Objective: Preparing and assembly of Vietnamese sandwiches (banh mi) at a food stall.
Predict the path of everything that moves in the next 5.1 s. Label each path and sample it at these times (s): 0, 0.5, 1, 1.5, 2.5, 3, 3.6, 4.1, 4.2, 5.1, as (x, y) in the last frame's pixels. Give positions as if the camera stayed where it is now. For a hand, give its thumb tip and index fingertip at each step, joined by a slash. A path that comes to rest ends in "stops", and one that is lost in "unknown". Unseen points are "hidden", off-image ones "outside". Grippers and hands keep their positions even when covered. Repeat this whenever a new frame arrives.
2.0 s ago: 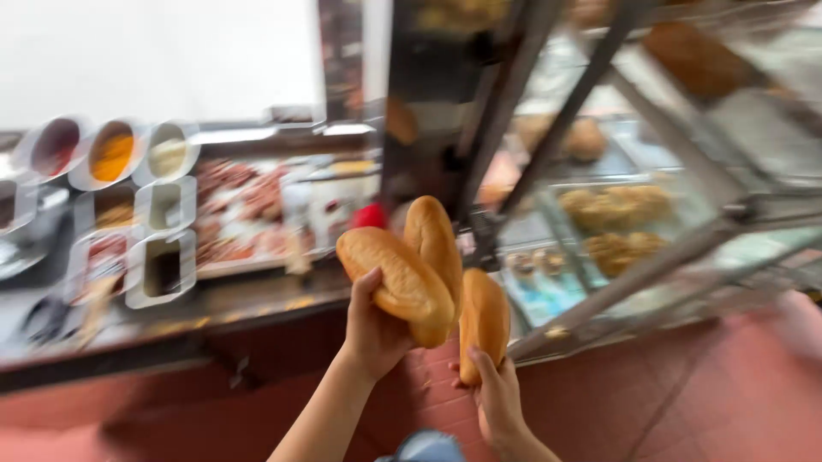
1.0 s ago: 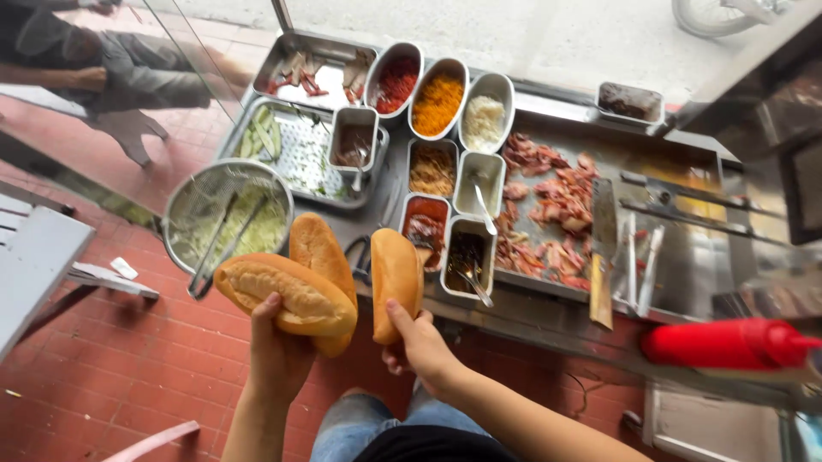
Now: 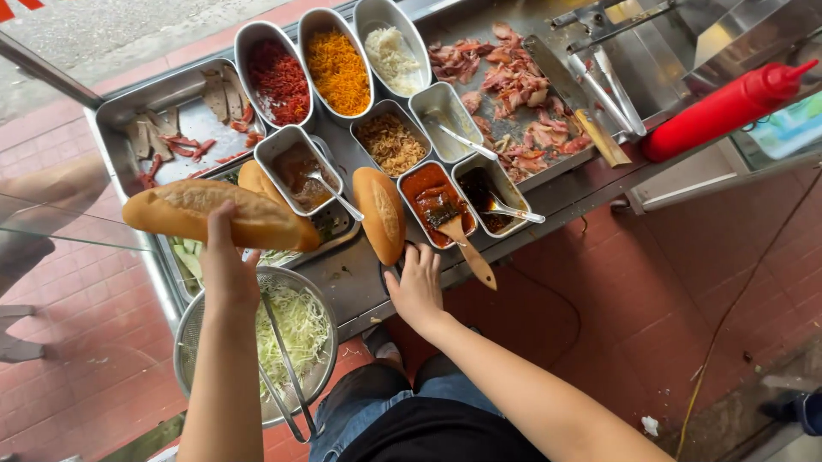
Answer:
bread roll: (221, 216) (374, 245) (354, 290) (357, 265) (404, 265) (450, 284) (443, 312) (310, 358) (319, 359) (366, 322)
dark-handled scissors: (398, 263) (414, 299) (527, 341) (561, 375) (504, 356) (515, 329) (524, 328) (451, 337) (426, 321) (386, 262)
left hand: (234, 191)/(227, 205) (376, 228)/(379, 228) (358, 315)/(354, 278) (295, 269)/(348, 224) (375, 254)/(390, 249) (435, 276)/(420, 252) (447, 301)/(415, 264) (238, 373)/(316, 325) (251, 366)/(323, 327) (358, 324)/(348, 304)
right hand: (389, 275)/(405, 247) (426, 324)/(431, 289) (552, 389)/(535, 332) (566, 437)/(537, 387) (510, 362)/(491, 371) (530, 328)/(499, 356) (527, 315)/(517, 356) (442, 362)/(454, 360) (414, 347)/(427, 338) (379, 291)/(384, 283)

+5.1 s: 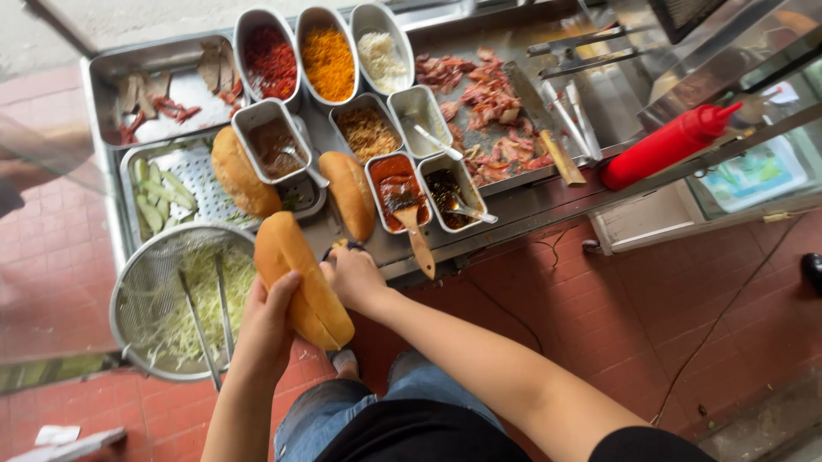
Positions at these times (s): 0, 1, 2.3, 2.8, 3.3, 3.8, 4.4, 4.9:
bread roll: (302, 281) (521, 253) (214, 345) (78, 312) (76, 275) (62, 294) (127, 344) (147, 354)
metal tongs: (208, 321) (208, 321) hidden hidden (207, 327) (219, 321) (225, 312) (219, 310)
left hand: (291, 278)/(288, 263) (529, 291)/(491, 233) (195, 364)/(192, 325) (20, 322)/(69, 284) (28, 283)/(74, 250) (26, 306)/(46, 274) (88, 340)/(104, 320) (111, 344)/(130, 335)
right hand: (326, 264)/(333, 259) (535, 284)/(554, 241) (348, 365)/(347, 341) (216, 366)/(221, 310) (248, 342)/(229, 308) (248, 351)/(254, 313) (250, 341)/(256, 307) (245, 334)/(248, 309)

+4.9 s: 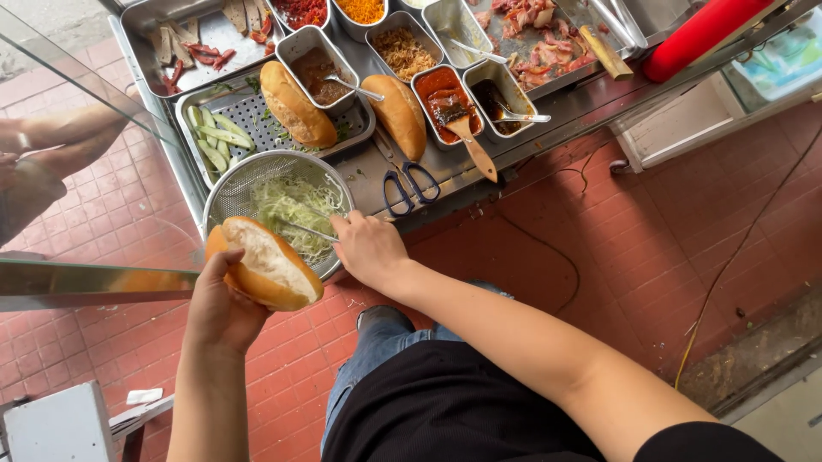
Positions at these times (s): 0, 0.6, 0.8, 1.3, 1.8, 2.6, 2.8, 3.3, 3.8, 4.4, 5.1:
bread roll: (265, 263) (267, 240) (276, 230) (278, 197) (284, 205) (294, 229) (307, 221) (305, 215) (257, 226) (252, 206) (426, 123)
metal tongs: (312, 225) (323, 210) (311, 221) (315, 220) (315, 220) (360, 184) (355, 210) (335, 233) (306, 241) (311, 208) (329, 195)
bunch of shredded cabbage: (293, 209) (265, 184) (268, 193) (277, 192) (286, 209) (302, 231) (314, 227) (309, 220) (259, 224) (252, 207) (424, 125)
left hand: (237, 252)/(244, 250) (253, 233)/(257, 232) (258, 222)/(267, 208) (252, 223)/(261, 203) (263, 232)/(271, 206) (277, 249)/(270, 200) (287, 247)/(285, 210) (286, 232)/(298, 211) (221, 222)/(245, 214) (210, 228)/(235, 191) (399, 128)/(414, 112)
right hand: (340, 243)/(339, 222) (358, 235)/(348, 212) (347, 247)/(340, 224) (360, 256)/(348, 223) (352, 247)/(339, 217) (406, 216)/(393, 192) (394, 236)/(380, 213) (370, 260)/(361, 232) (352, 274)/(344, 242) (336, 243)/(335, 210) (545, 121)/(546, 139)

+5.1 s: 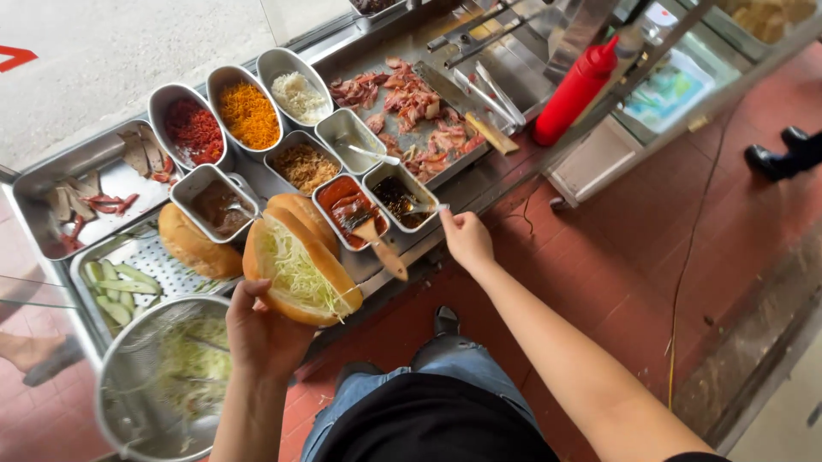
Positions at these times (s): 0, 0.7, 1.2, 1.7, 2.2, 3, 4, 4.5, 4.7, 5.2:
bread roll: (299, 267) (369, 218) (361, 187) (352, 195) (372, 173) (511, 128) (474, 120) (470, 118) (474, 117) (486, 114)
metal tongs: (227, 353) (246, 345) stops
metal sauce spoon: (426, 208) (432, 187) (400, 180) (420, 182) (411, 208) stops
white squeeze bottle: (614, 62) (614, 62) (614, 62) (614, 62) (639, 55) (687, 42) outside outside (596, 15) outside
bunch of shredded cabbage: (298, 269) (371, 219) (364, 183) (358, 193) (374, 175) (516, 128) (483, 117) (477, 116) (481, 115) (495, 111)
left hand: (265, 284)/(289, 256) (354, 226)/(357, 218) (364, 183)/(325, 188) (350, 197)/(316, 193) (356, 185)/(362, 173) (510, 128)/(501, 132) (471, 126)/(448, 103) (470, 125)/(434, 107) (472, 124)/(437, 106) (484, 125)/(464, 101)
right hand: (443, 215)/(452, 228) (470, 191)/(464, 206) (436, 165)/(442, 181) (454, 173)/(452, 190) (464, 189)/(469, 218) (682, 40)/(666, 43) unknown

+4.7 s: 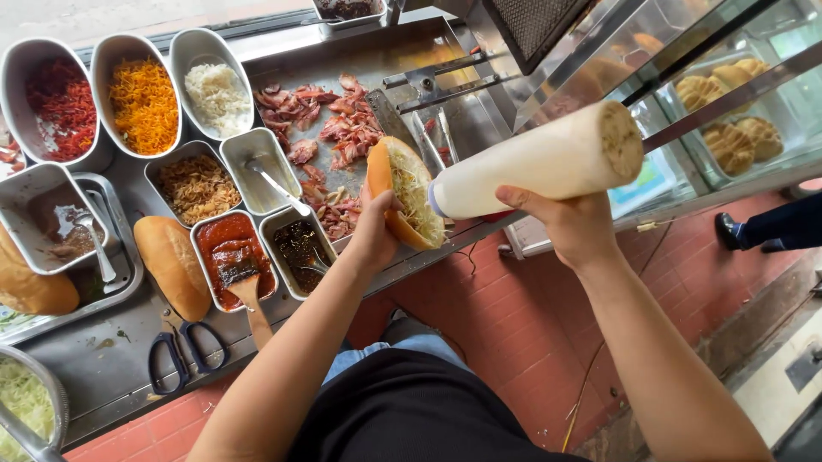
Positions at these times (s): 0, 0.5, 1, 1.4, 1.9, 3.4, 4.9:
white squeeze bottle: (537, 163) (626, 61) (604, 107) (517, 161) (717, 7) (674, 70) (656, 145)
left hand: (397, 206)/(369, 166) (406, 216)/(398, 173) (395, 209)/(385, 170) (396, 205)/(371, 164) (390, 217)/(376, 170) (401, 210)/(391, 162) (392, 215)/(395, 197)
right hand: (494, 199)/(526, 159) (643, 81)/(678, 48) (627, 144)/(648, 97) (512, 189)/(556, 140) (772, 156)/(739, 139) (809, 108)/(788, 55) (719, 147)/(680, 145)

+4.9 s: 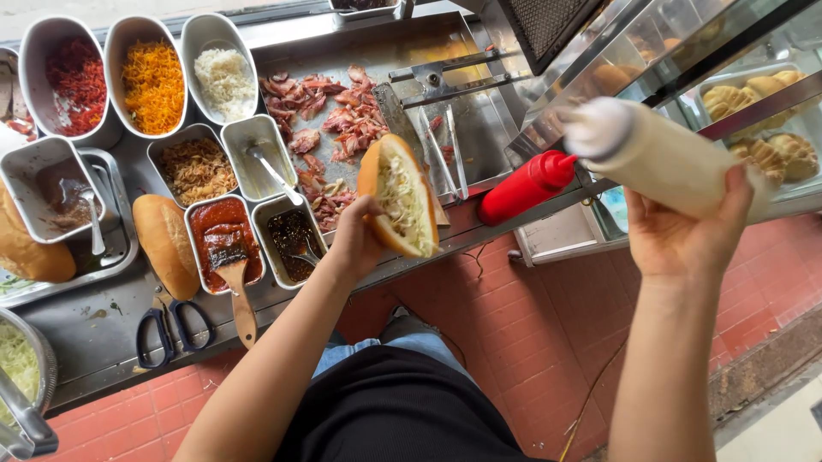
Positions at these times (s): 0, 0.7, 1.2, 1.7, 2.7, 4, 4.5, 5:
bread roll: (398, 195) (392, 220) (390, 222) (375, 219) (366, 230) (254, 244) (257, 252) (294, 224)
white squeeze bottle: (661, 157) (584, 167) (596, 157) stops
red squeeze bottle: (528, 187) (528, 187) (534, 185) (533, 203) (500, 189) (537, 183) stops
steel meat tongs: (444, 151) (444, 151) (444, 151) (444, 151) (444, 151) (402, 201) (372, 214) (400, 198)
bunch of shredded cabbage: (405, 198) (394, 221) (398, 222) (380, 218) (375, 233) (262, 246) (263, 253) (303, 223)
left hand: (380, 209)/(388, 191) (370, 220)/(383, 214) (386, 230)/(365, 199) (352, 238)/(348, 201) (349, 247)/(343, 202) (229, 274)/(240, 243) (229, 279)/(244, 251) (286, 235)/(262, 210)
right hand: (730, 163)/(690, 158) (557, 197)/(533, 202) (543, 175)/(509, 190) (490, 220)/(532, 188) (519, 167)/(510, 185) (430, 229)/(433, 201) (403, 228)/(395, 205) (425, 228)/(422, 203)

